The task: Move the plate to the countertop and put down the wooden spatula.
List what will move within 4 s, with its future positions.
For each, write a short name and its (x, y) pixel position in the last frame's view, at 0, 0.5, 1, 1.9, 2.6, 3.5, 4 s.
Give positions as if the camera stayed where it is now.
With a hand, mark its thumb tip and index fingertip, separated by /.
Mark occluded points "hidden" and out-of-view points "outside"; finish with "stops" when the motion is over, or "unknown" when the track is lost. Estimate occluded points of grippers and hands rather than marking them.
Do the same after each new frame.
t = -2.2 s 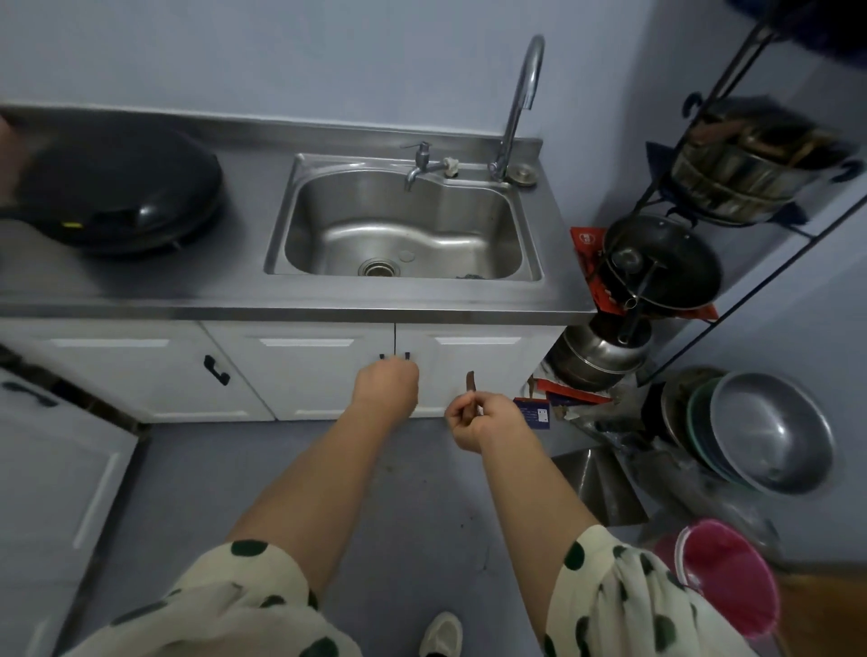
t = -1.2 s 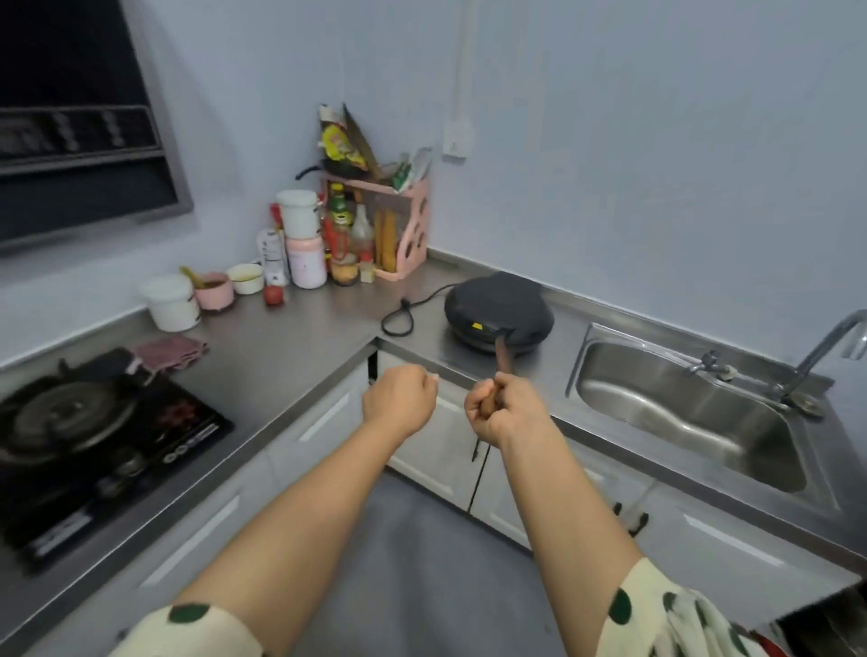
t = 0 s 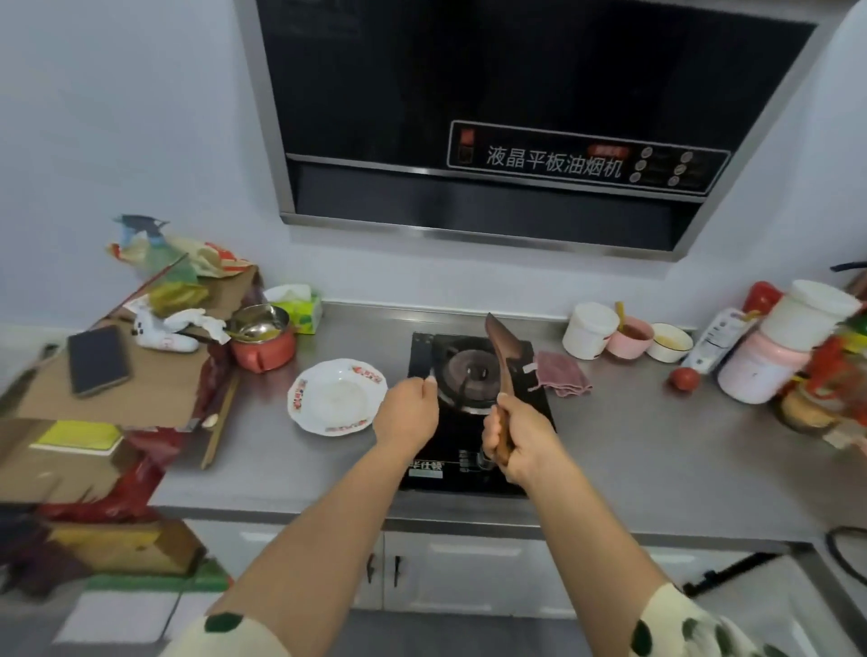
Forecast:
wooden spatula: (507, 382) (410, 353) (410, 358) (584, 329) outside (860, 431) (843, 425)
white plate with red floral rim: (336, 397) (334, 391) (334, 390) (479, 342) (751, 416) (743, 443) (737, 441)
left hand: (427, 373)/(427, 408) (337, 423)/(336, 426) (334, 422)/(326, 415) (464, 373)/(458, 358) (710, 440)/(704, 425) (703, 458)/(698, 450) (697, 457)/(694, 451)
right hand: (497, 398)/(494, 409) (408, 375)/(406, 385) (409, 380)/(408, 391) (576, 357)/(575, 371) outside (852, 461)/(854, 477) (835, 455)/(832, 470)

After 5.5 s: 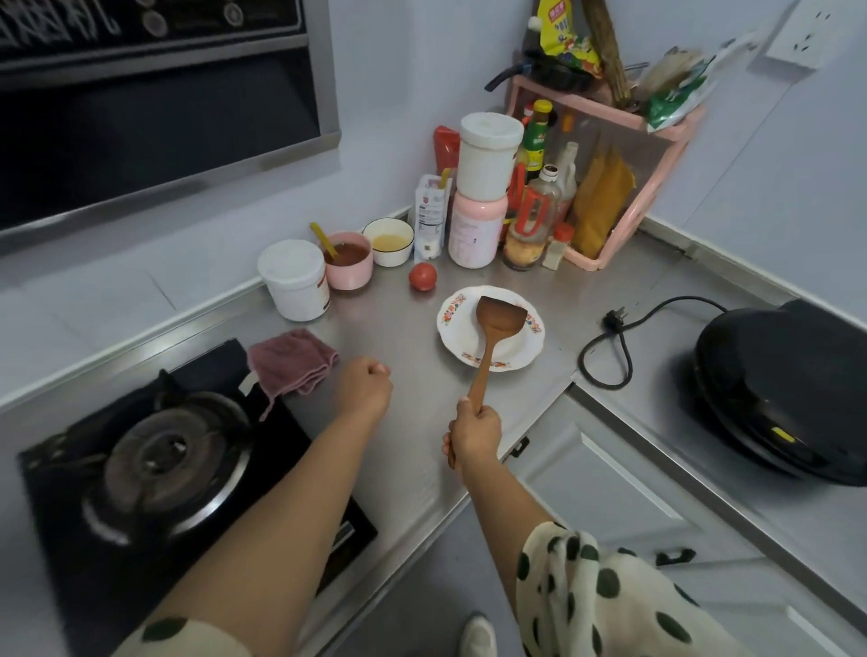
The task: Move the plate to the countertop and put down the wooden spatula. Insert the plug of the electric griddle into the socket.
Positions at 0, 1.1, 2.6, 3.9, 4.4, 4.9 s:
wooden spatula: (482, 375) (466, 375) (580, 306) (580, 306) (580, 306) hidden
black power plug with cord: (614, 321) (614, 321) (614, 321) (731, 198) outside outside
left hand: (376, 372)/(385, 376) (393, 359)/(408, 362) (604, 307)/(614, 314) (647, 266)/(659, 271) (758, 194)/(787, 191) (793, 105)/(798, 98)
right hand: (468, 400)/(459, 414) (454, 408)/(438, 422) (668, 338)/(662, 333) (719, 223)/(728, 224) outside outside

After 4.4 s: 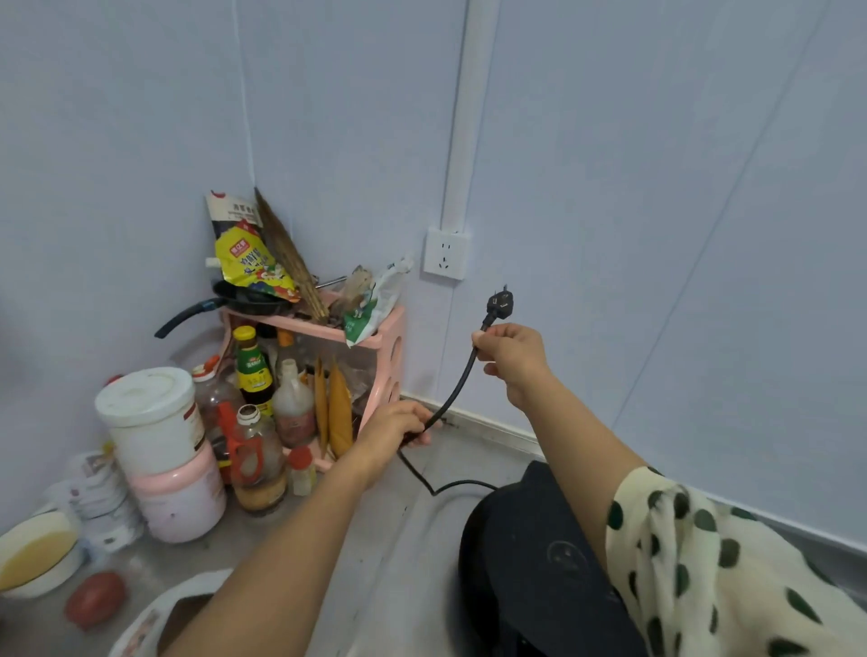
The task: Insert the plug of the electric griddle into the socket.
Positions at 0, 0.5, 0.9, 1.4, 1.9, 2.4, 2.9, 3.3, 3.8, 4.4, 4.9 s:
black power plug with cord: (500, 305) (523, 233) (479, 205) (460, 198) (449, 247) (436, 262) stops
left hand: (421, 428)/(439, 425) (423, 338)/(427, 330) (438, 298)/(432, 298) (433, 318)/(439, 307) (424, 351)/(421, 343) (417, 366)/(403, 340) (418, 368)/(401, 344) (417, 368)/(404, 346) (416, 370)/(406, 336) (418, 372)/(407, 345) (416, 372)/(401, 341)
right hand: (474, 336)/(483, 340) (490, 252)/(491, 255) (463, 223)/(474, 208) (460, 210)/(460, 219) (446, 250)/(451, 267) (432, 265)/(432, 281) (434, 273)/(432, 288) (436, 272)/(431, 293) (435, 268)/(430, 289) (436, 265)/(442, 297) (435, 262)/(439, 288)

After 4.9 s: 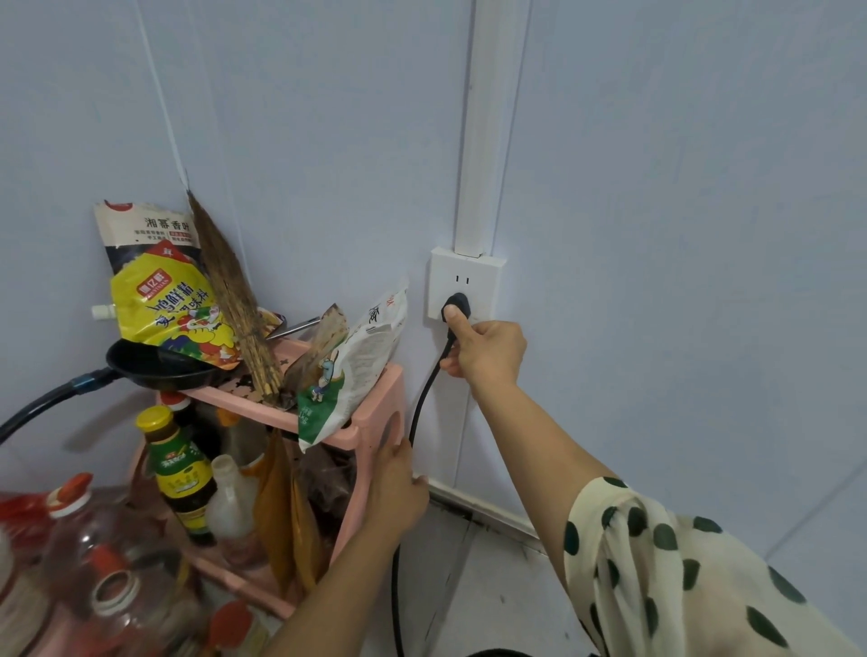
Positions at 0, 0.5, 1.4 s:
left hand: (418, 474)/(397, 419) (414, 515)/(409, 500) (424, 539)/(418, 512)
right hand: (445, 305)/(452, 345) (450, 327)/(458, 351) (565, 476)/(565, 498)

